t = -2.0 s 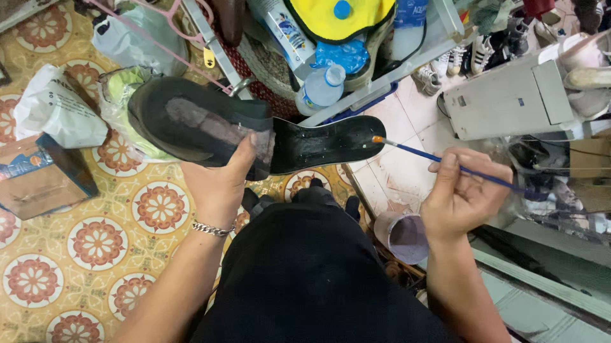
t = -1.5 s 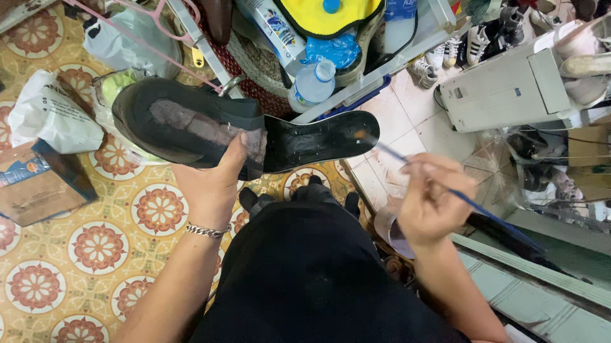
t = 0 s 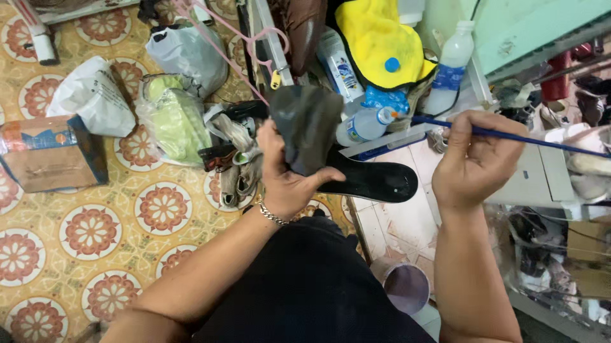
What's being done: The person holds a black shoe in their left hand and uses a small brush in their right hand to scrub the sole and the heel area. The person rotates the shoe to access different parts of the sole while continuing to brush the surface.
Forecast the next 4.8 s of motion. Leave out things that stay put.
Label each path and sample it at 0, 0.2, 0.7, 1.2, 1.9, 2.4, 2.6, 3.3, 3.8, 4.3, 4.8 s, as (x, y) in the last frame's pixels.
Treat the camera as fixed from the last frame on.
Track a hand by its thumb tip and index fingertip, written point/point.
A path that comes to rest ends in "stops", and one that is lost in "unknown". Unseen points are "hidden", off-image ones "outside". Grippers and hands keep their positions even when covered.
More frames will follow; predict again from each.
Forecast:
black shoe with peeled-back sole: (310, 138) (325, 139) (327, 129) (334, 132) (333, 124) (333, 127) (331, 125) (321, 117) (326, 145) (329, 168) (331, 179)
blue-handled paintbrush: (501, 135) (469, 113) (477, 109) (482, 105) (498, 139) (496, 154) (481, 142) (484, 132) (492, 138) (503, 168) (498, 195)
left hand: (339, 180)/(283, 139) (350, 185)/(317, 149) (325, 164)/(308, 157) (325, 153)/(327, 149) (326, 128)/(324, 133) (330, 111)/(325, 132) (326, 102)/(314, 129) (320, 68)/(320, 98) (330, 87)/(326, 123) (331, 107)/(329, 143) (335, 117)/(331, 155)
right hand: (468, 120)/(481, 121) (427, 104)/(436, 108) (448, 96)/(459, 102) (431, 98)/(442, 102) (490, 125)/(497, 131) (499, 147)/(522, 153) (475, 132)/(497, 140) (483, 126)/(500, 134) (490, 133)/(508, 140) (501, 166)/(520, 170) (495, 189)/(517, 194)

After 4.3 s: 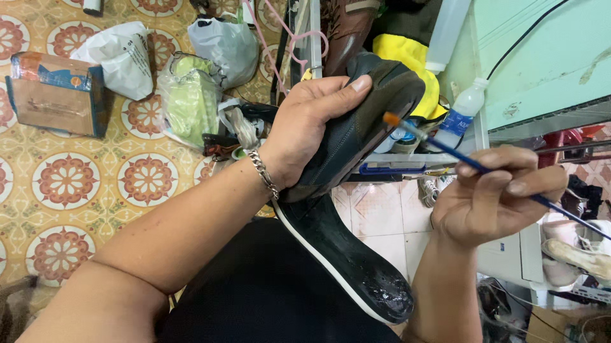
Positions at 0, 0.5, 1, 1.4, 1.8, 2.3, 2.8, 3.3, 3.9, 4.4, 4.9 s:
black shoe with peeled-back sole: (347, 136) (347, 144) (348, 148) (349, 149) (349, 155) (348, 155) (348, 155) (347, 154) (340, 155) (310, 140) (239, 149)
blue-handled paintbrush: (498, 178) (489, 200) (508, 187) (514, 192) (521, 205) (500, 233) (504, 233) (514, 211) (504, 211) (497, 174) (495, 159)
left hand: (367, 81)/(355, 113) (368, 88)/(355, 122) (370, 92)/(354, 128) (371, 99)/(354, 132) (371, 103)/(347, 139) (371, 106)/(362, 138) (372, 108)/(364, 139) (362, 118)/(336, 146) (351, 124)/(322, 151) (307, 138)/(310, 132) (231, 109)/(244, 121)
right hand: (498, 173)/(512, 184) (488, 191)/(506, 203) (515, 181)/(526, 199) (522, 186)/(534, 206) (529, 204)/(543, 227) (496, 225)/(518, 243) (503, 222)/(522, 238) (519, 207)/(527, 231) (510, 203)/(520, 224) (511, 167)/(535, 186) (481, 142)/(499, 150)

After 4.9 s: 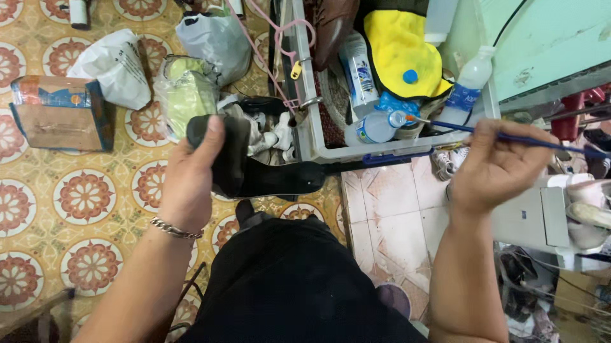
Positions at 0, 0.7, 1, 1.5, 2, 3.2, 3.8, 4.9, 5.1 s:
black shoe with peeled-back sole: (232, 160) (224, 176) (235, 183) (252, 183) (254, 186) (255, 185) (254, 182) (241, 183) (246, 180)
blue-handled paintbrush: (508, 137) (472, 108) (492, 115) (482, 129) (450, 167) (364, 233) (362, 237) (375, 210) (383, 213)
left hand: (217, 121)/(233, 129) (200, 164)/(205, 163) (214, 176)/(226, 172) (233, 174)/(243, 172) (236, 168)/(248, 168) (231, 164)/(247, 160) (233, 162)/(250, 159) (230, 169)/(241, 177) (232, 170)/(239, 165)
right hand: (491, 120)/(512, 128) (423, 103)/(436, 109) (468, 100)/(487, 109) (486, 117)/(510, 127) (472, 166)/(471, 182) (348, 229)/(363, 239) (346, 232)/(364, 242) (368, 201)/(388, 213) (374, 198)/(399, 214)

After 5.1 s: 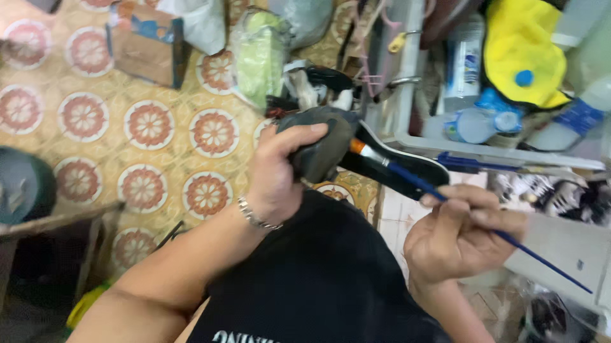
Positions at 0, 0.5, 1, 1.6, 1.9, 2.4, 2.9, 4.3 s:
black shoe with peeled-back sole: (328, 145) (306, 144) (317, 149) (330, 156) (338, 154) (336, 150) (337, 152) (342, 149)
blue-handled paintbrush: (470, 216) outside (579, 115) outside (606, 160) (458, 217) (451, 220) (448, 231)
left hand: (319, 130)/(324, 128) (285, 129)/(297, 126) (294, 135)/(302, 137) (307, 139)/(316, 139) (317, 137)/(322, 136) (315, 132)/(319, 137) (312, 134)/(323, 135) (306, 129)/(325, 125)
right hand: (464, 198)/(488, 222) outside (525, 107)/(532, 116) outside outside (456, 205)/(476, 221) (445, 207)/(465, 223) (441, 214)/(461, 232)

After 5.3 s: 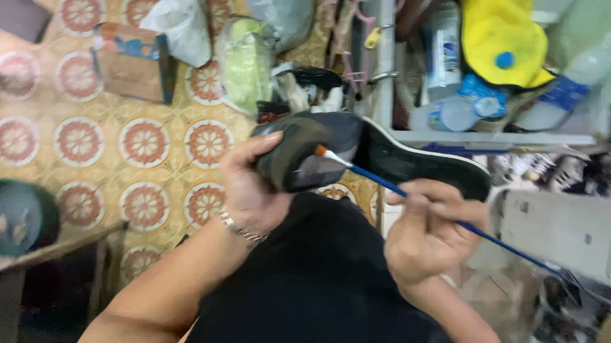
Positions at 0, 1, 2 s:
black shoe with peeled-back sole: (317, 151) (304, 155) (321, 151)
blue-handled paintbrush: (449, 217) (547, 97) (541, 208)
left hand: (272, 140)/(293, 124) (257, 147)/(287, 130) (280, 138)/(302, 124)
right hand: (422, 195)/(441, 210) (501, 94)/(510, 97) (576, 217)/(588, 234)

